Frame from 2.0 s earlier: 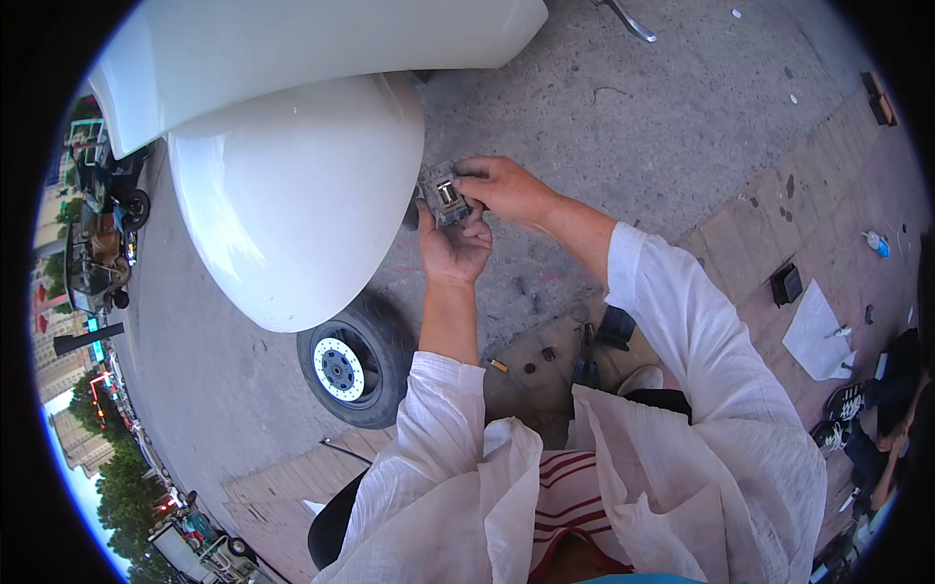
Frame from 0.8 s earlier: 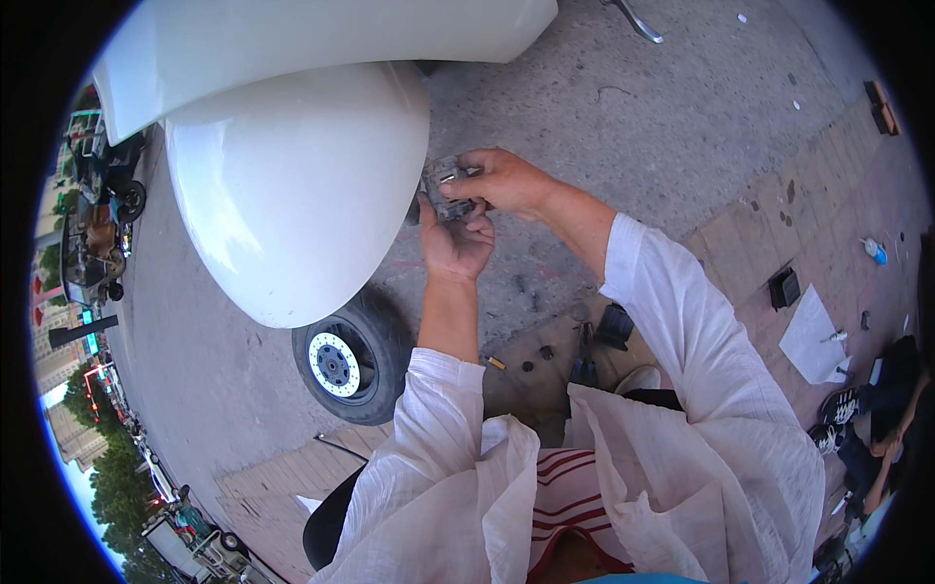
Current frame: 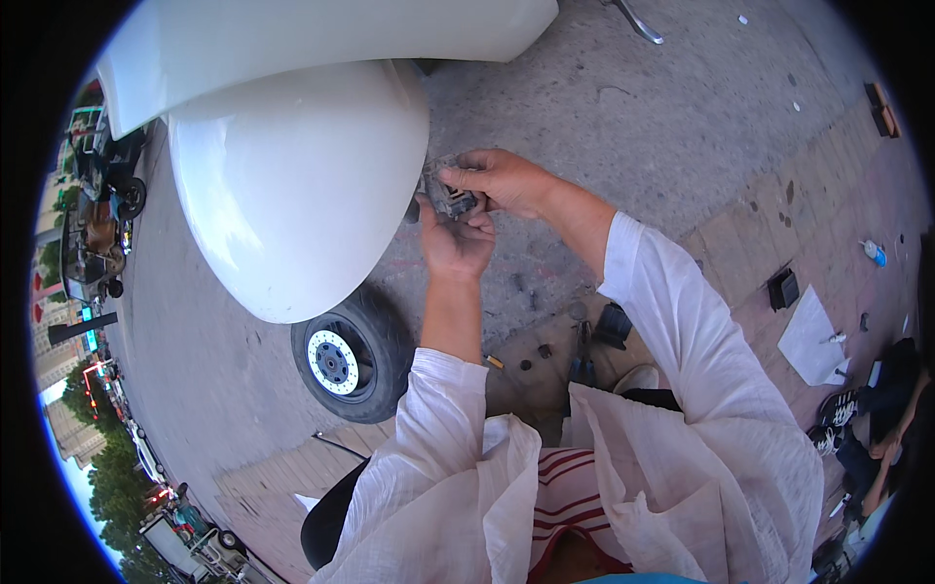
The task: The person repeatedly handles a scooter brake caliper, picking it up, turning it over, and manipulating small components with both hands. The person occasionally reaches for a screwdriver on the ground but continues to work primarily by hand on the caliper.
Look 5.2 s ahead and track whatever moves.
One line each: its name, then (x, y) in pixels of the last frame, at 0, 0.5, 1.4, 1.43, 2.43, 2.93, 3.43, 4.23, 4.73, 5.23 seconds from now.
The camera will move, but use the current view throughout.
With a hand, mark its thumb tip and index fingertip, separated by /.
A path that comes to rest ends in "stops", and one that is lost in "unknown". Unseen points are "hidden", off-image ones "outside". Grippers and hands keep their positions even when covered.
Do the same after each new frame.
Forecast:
left hand: (416, 193)/(450, 178) (418, 193)/(452, 179) (422, 196)/(451, 179) (422, 196)/(450, 179) (427, 195)/(456, 180) (430, 193)/(460, 174) (439, 191)/(470, 175) (439, 185)/(467, 171) (431, 189)/(460, 173) (432, 188)/(462, 173)
right hand: (444, 172)/(445, 180) (440, 177)/(453, 167) (450, 172)/(447, 176) (449, 171)/(446, 175) (450, 177)/(449, 177) (446, 168)/(457, 170) (456, 182)/(460, 169) (463, 159)/(459, 166) (443, 174)/(455, 162) (449, 178)/(456, 165)

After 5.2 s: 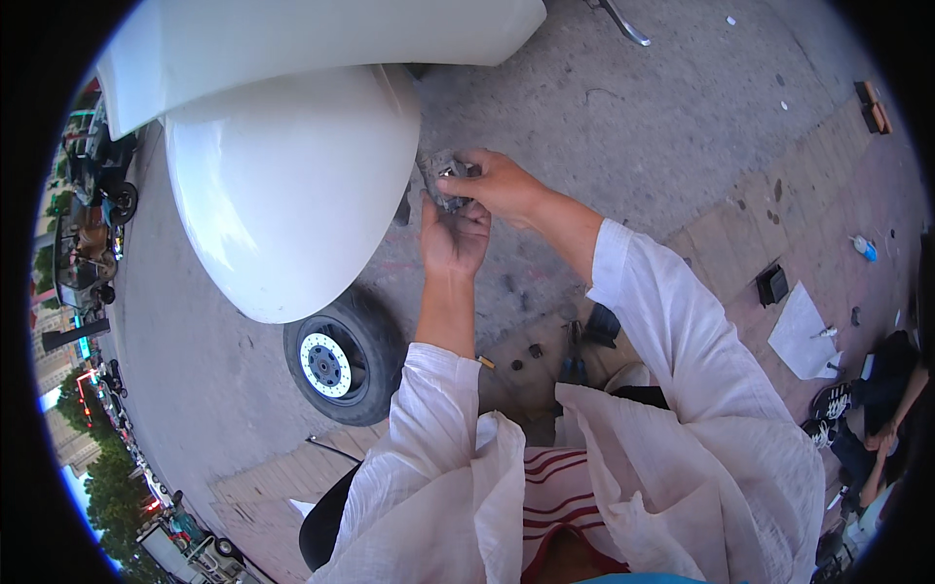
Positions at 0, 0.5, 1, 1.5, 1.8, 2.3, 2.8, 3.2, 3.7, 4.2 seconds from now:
grey metal brake caliper: (450, 182) (446, 185) (444, 182) (430, 185) (420, 195) (433, 197) (438, 192) (437, 191) (441, 189) (448, 185)
small metal caliper pin: hidden hidden hidden (659, 254) (631, 223) (567, 196) (465, 180) (463, 183) (462, 184) (469, 175)
left hand: (422, 192)/(451, 176) (427, 189)/(459, 178) (428, 186)/(455, 168) (416, 187)/(435, 172) (410, 190)/(429, 178) (418, 196)/(432, 176) (427, 191)/(443, 180) stops
right hand: (439, 181)/(445, 169) (506, 161)/(510, 157) (632, 252)/(641, 248) (660, 266)/(659, 256) (643, 246)/(635, 227) (572, 210)/(573, 198) (475, 185)/(474, 172) (477, 189)/(475, 177) (476, 185)/(472, 171) (471, 177)/(472, 167)

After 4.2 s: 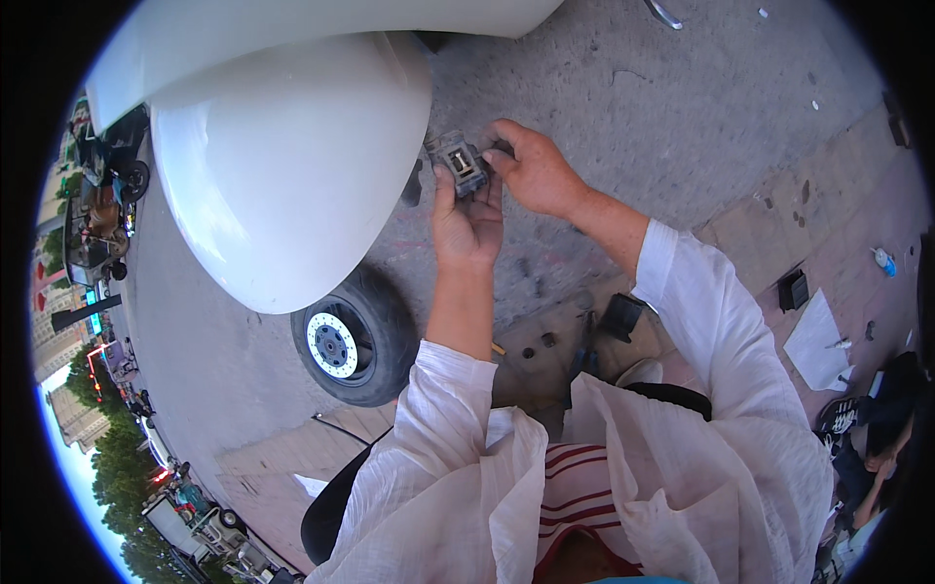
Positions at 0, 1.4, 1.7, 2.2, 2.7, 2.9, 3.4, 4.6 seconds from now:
grey metal brake caliper: (462, 164) (459, 181) (467, 170) (507, 158) (479, 165) (476, 165) (465, 172) (454, 186)
small metal caliper pin: (485, 153) hidden (493, 190) hidden hidden hidden hidden (475, 175)
left hand: (438, 168)/(458, 154) (422, 150)/(461, 153) (440, 146)/(451, 136) (493, 134)/(501, 136) (471, 140)/(481, 145) (468, 142)/(468, 140) (454, 154)/(457, 144) (447, 170)/(458, 163)
right hand: (487, 155)/(489, 145) (479, 191)/(477, 156) (483, 150)/(476, 162) (510, 133)/(501, 142) (486, 143)/(473, 152) (479, 147)/(469, 157) (487, 156)/(471, 163) (484, 172)/(491, 175)

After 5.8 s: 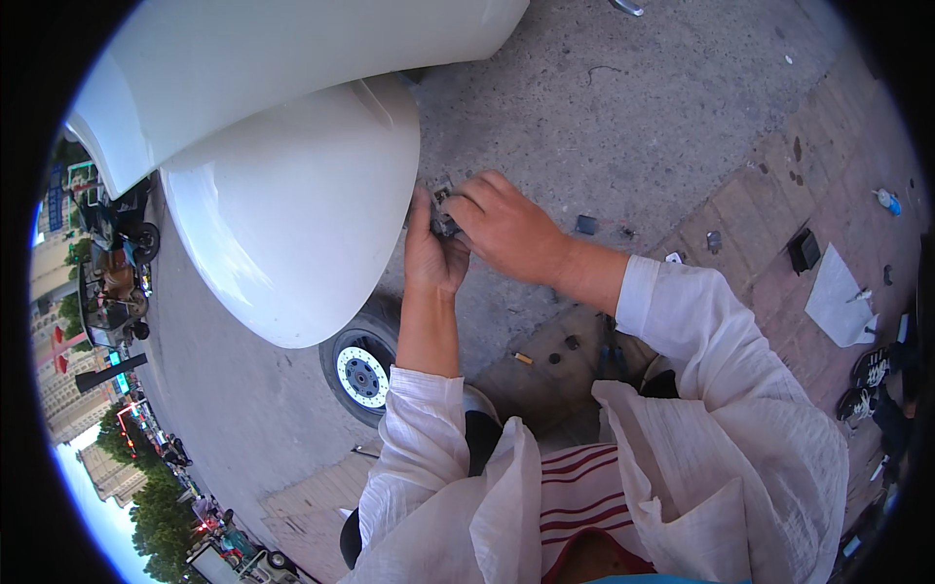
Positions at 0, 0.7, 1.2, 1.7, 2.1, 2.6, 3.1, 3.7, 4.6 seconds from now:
grey metal brake caliper: (446, 212) (441, 221) (452, 214) (445, 215) (448, 214) (454, 206) (451, 204) (452, 201) (461, 188)
small metal caliper pin: hidden hidden (478, 192) (466, 200) (468, 200) (476, 187) (472, 186) (465, 176) hidden
left hand: (415, 189)/(440, 180) (423, 190)/(444, 180) (425, 196)/(447, 192) (425, 199)/(447, 189) (432, 204)/(440, 194) (440, 200)/(451, 192) (438, 201)/(445, 190) (440, 196)/(449, 181) (447, 183)/(456, 177)
right hand: (470, 233)/(454, 207) (466, 225)/(451, 203) (485, 192)/(486, 181) (476, 205)/(478, 196) (478, 201)/(479, 191) (483, 193)/(487, 183) (478, 189)/(484, 180) (471, 176)/(487, 180) (468, 182)/(463, 182)

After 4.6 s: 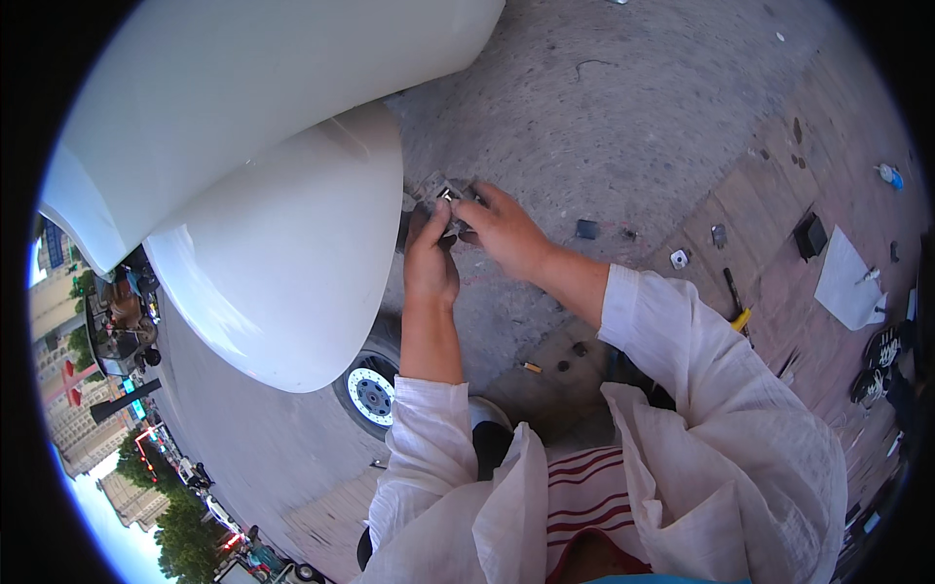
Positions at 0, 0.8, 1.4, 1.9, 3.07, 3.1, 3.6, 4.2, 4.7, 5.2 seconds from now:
grey metal brake caliper: (453, 206) (460, 172) (453, 203) (453, 208) (450, 225) (451, 224) (440, 232) (442, 219) (450, 195) (492, 180)
small metal caliper pin: hidden hidden (478, 180) (469, 182) (466, 213) (466, 212) (524, 179) hidden hidden hidden
yellow T-handle hex wrench: (736, 320) (736, 320) (736, 320) (736, 320) (736, 320) (736, 320) (736, 320) (707, 303) (704, 254) (599, 176)
left hand: (438, 203)/(447, 194) (449, 174)/(449, 160) (441, 198)/(442, 172) (442, 201)/(448, 177) (438, 225)/(443, 207) (439, 225)/(442, 208) (428, 223)/(429, 211) (438, 212)/(437, 200) (412, 198)/(448, 171) (449, 181)/(484, 162)
right hand: (460, 201)/(455, 199) (463, 175)/(468, 159) (486, 187)/(489, 176) (473, 186)/(487, 192) (471, 211)/(489, 219) (470, 211)/(488, 219) (527, 201)/(535, 190) (705, 303)/(702, 294) (695, 230)/(682, 217) (652, 193)/(635, 174)

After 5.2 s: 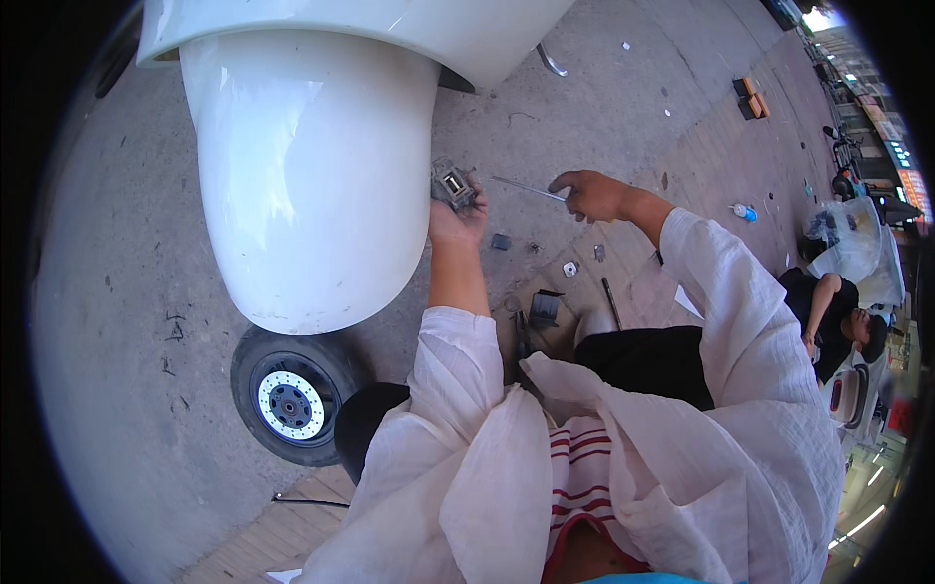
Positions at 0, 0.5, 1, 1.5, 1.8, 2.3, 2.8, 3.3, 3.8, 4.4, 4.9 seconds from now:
grey metal brake caliper: (454, 187) (429, 200) (427, 211) stops
yellow T-handle hex wrench: (546, 193) (519, 198) (542, 234) stops
left hand: (417, 181)/(451, 171) (396, 192)/(433, 180) (401, 206)/(436, 192) (390, 202)/(438, 197) (389, 203)/(437, 196) (392, 200)/(438, 197) (390, 199)/(430, 197) (387, 197)/(429, 201) (403, 218)/(410, 208) (424, 215)/(406, 202) (428, 212)/(409, 198)
right hand: (573, 211)/(557, 199) (525, 206)/(521, 196) (469, 197)/(471, 187) (450, 190)/(463, 209) (455, 195)/(461, 201) (452, 192)/(458, 205) (430, 207)/(426, 208) (425, 210)/(421, 209) (422, 208)/(414, 208) (423, 207)/(421, 206) (424, 204)/(424, 206)

